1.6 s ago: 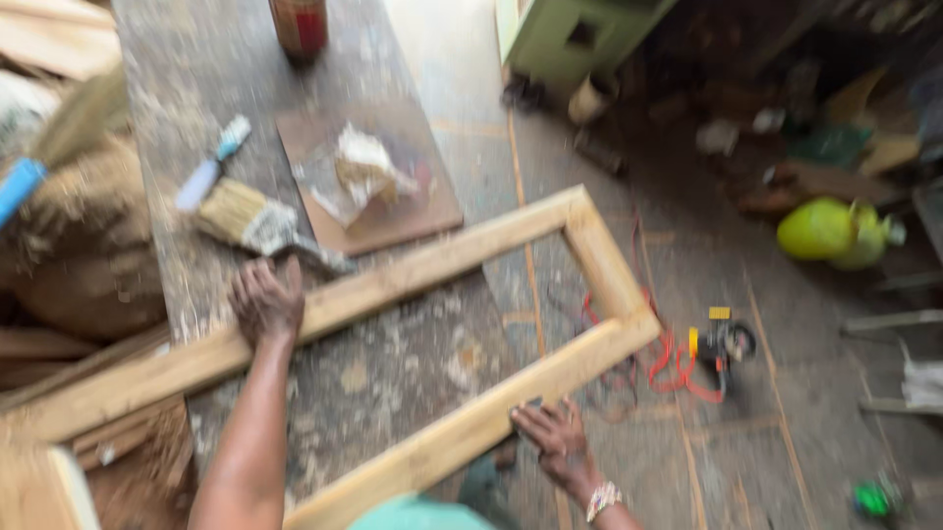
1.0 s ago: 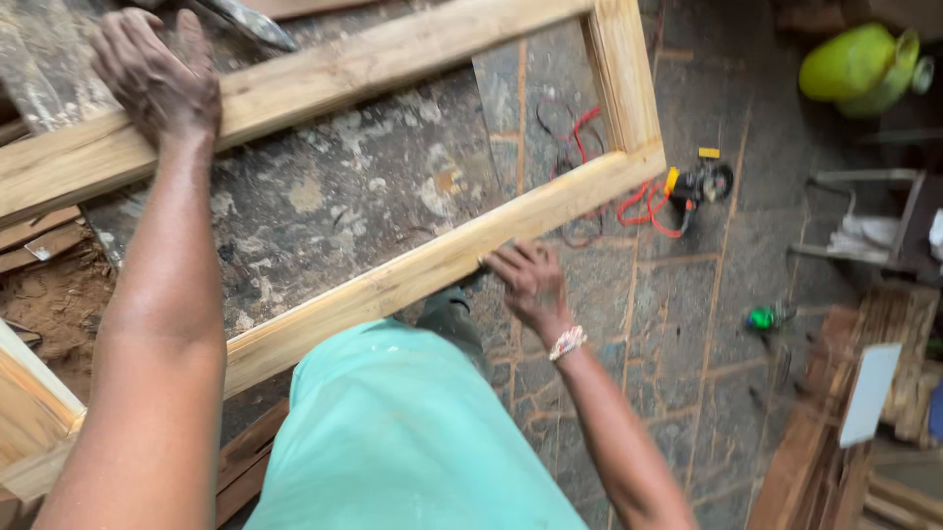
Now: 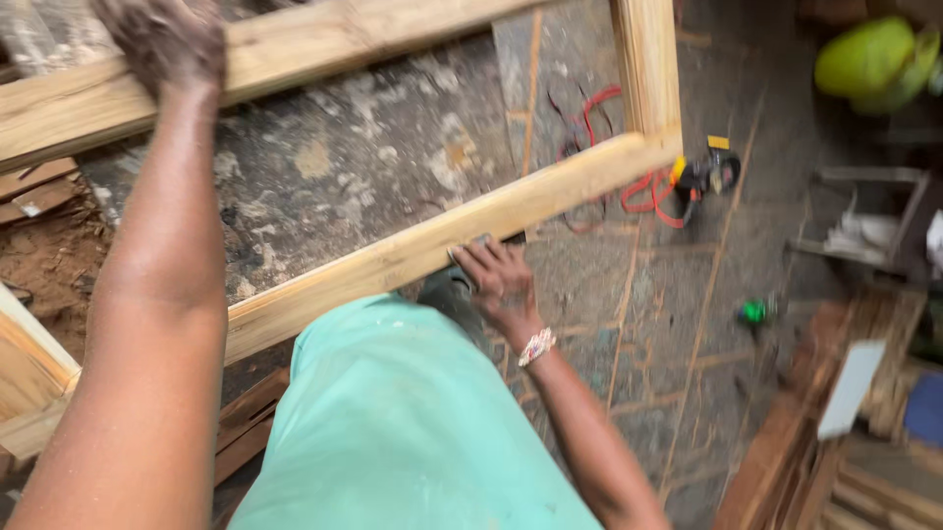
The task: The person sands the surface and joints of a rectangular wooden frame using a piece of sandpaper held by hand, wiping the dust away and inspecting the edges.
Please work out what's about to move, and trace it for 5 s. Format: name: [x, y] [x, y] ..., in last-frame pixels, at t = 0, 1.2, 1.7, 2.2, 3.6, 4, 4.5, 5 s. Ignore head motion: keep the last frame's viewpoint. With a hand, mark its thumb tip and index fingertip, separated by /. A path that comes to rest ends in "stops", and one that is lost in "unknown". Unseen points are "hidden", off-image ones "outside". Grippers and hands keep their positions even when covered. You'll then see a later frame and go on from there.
dark flat putty scraper: [470, 249] [537, 218] [553, 220] [549, 231] [513, 231] [501, 242] [480, 255] [470, 269]
right hand: [457, 279]/[457, 247] [543, 219]/[522, 204] [557, 227]/[535, 211] [547, 240]/[521, 225] [526, 246]/[506, 223] [512, 264]/[486, 240] [491, 267]/[469, 246] [467, 285]/[460, 260]

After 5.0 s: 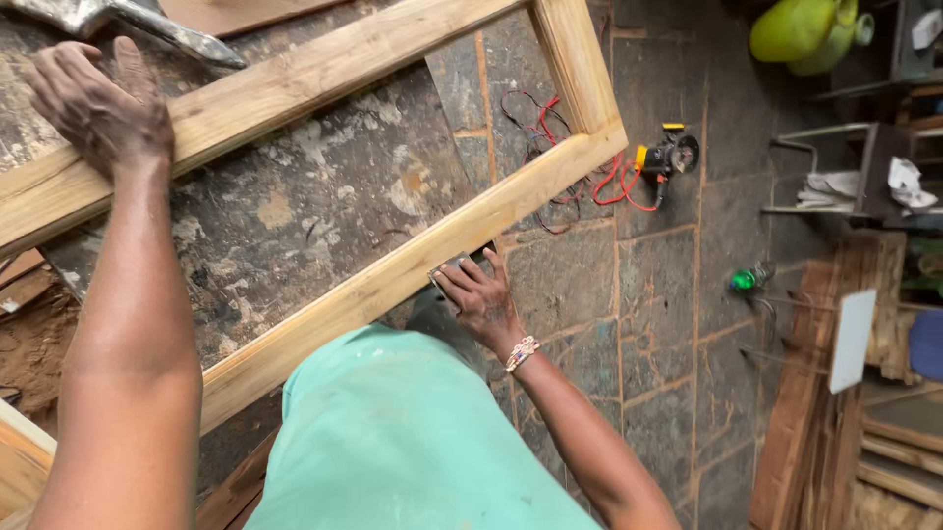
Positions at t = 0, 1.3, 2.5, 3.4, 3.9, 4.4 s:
dark flat putty scraper: [449, 274] outside outside outside outside outside
left hand: [113, 59]/[95, 62] [174, 65]/[138, 79] [178, 61]/[138, 69] [199, 77]/[162, 87] [198, 77]/[159, 89] [194, 78]/[162, 96]
right hand: [450, 289]/[438, 267] outside outside outside outside outside

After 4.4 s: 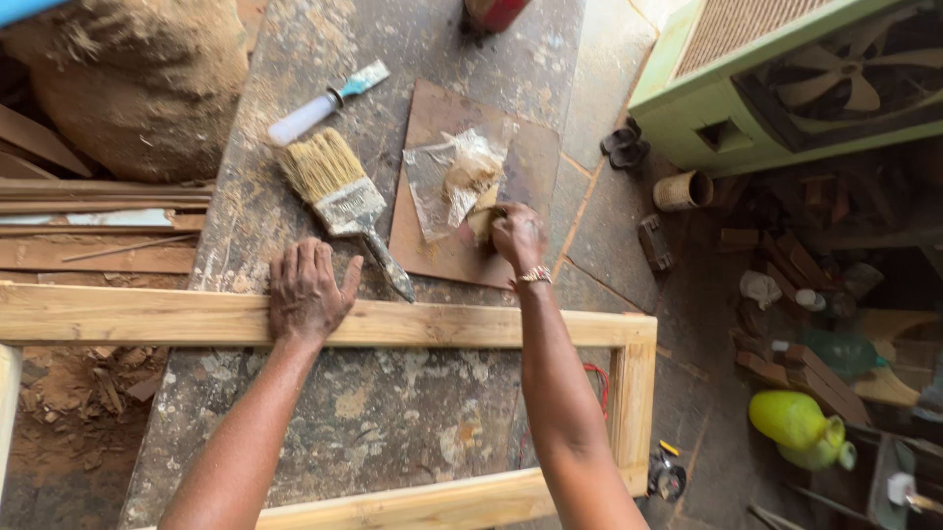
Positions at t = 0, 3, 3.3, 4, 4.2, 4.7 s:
dark flat putty scraper: [488, 225] [542, 476] [551, 469] [543, 523] outside outside
right hand: [505, 221]/[498, 207] [547, 475]/[535, 458] [552, 481]/[538, 458] outside/[541, 502] outside outside

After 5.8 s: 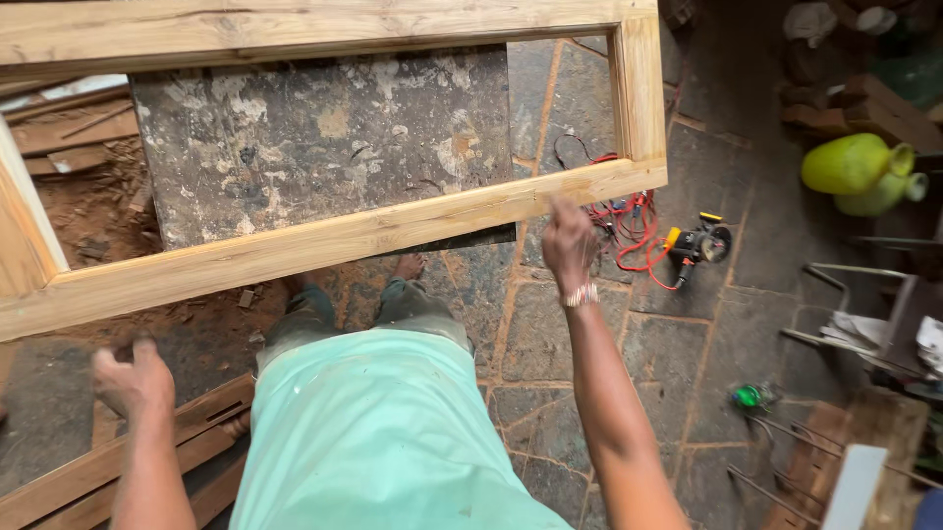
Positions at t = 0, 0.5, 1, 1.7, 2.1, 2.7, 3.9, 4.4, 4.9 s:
dark flat putty scraper: [564, 213] [491, 220] [541, 194] [509, 219] [486, 208] [577, 189] [473, 214] [462, 225] [494, 208]
left hand: [151, 340]/[139, 348] [171, 342]/[158, 358] [180, 321]/[171, 329] [186, 333]/[177, 343] [190, 328]/[181, 336] [186, 317]/[174, 327] stops
right hand: [559, 220]/[548, 200] [499, 224]/[478, 210] [548, 203]/[530, 185] [513, 232]/[496, 212] [492, 225]/[474, 204] [575, 200]/[569, 180] [480, 223]/[461, 204] [469, 230]/[450, 208] [500, 226]/[481, 208]

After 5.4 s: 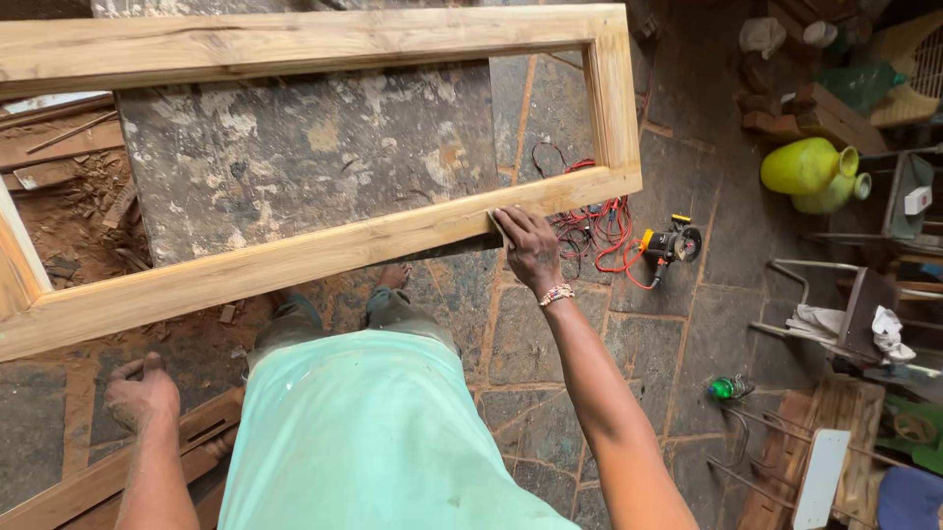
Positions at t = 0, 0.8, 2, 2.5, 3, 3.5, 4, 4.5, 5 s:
dark flat putty scraper: [502, 225] [492, 248] [394, 262] [416, 227] [413, 223] [414, 218] [409, 231] [368, 263] [376, 270]
left hand: [156, 354]/[146, 367] [167, 350]/[157, 364] [131, 415]/[116, 427] [105, 406]/[92, 418] [70, 417]/[58, 432] [96, 408]/[87, 422] [87, 405]/[76, 420] [78, 398]/[68, 413] [79, 390]/[66, 406]
right hand: [510, 233]/[496, 216] [502, 255]/[485, 232] [403, 277]/[378, 250] [410, 236]/[402, 224] [424, 234]/[398, 215] [424, 232]/[402, 218] [415, 240]/[397, 228] [383, 270]/[359, 266] [403, 272]/[386, 254]

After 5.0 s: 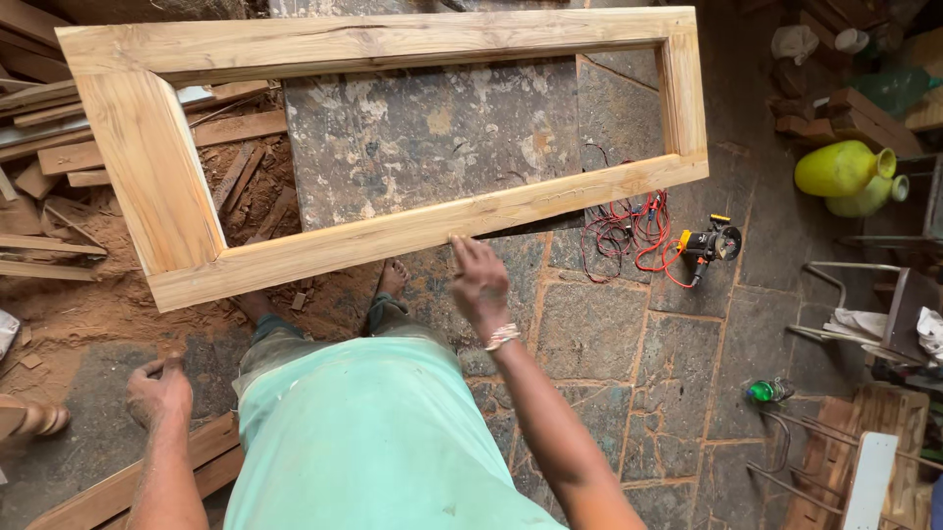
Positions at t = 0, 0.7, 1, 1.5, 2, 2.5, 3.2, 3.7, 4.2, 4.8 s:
dark flat putty scraper: [463, 249] [397, 255] [316, 273] [222, 293] [204, 254] [203, 260] [248, 252] [202, 275] [300, 256] [216, 311]
left hand: [180, 353]/[166, 368] [186, 364]/[183, 375] [149, 348]/[170, 356] [209, 177]/[183, 166] [217, 168]/[190, 160] [211, 172]/[192, 164] [210, 175]/[186, 165] [206, 169]/[178, 160] [201, 239]/[204, 243] [206, 331]/[217, 321]
right hand: [488, 251]/[472, 235] [404, 265]/[384, 243] [322, 283]/[309, 255] [223, 304]/[209, 277] [224, 267]/[197, 248] [216, 275]/[193, 258] [260, 268]/[235, 253] [210, 289]/[197, 268] [310, 249]/[300, 242] [267, 294]/[251, 263]

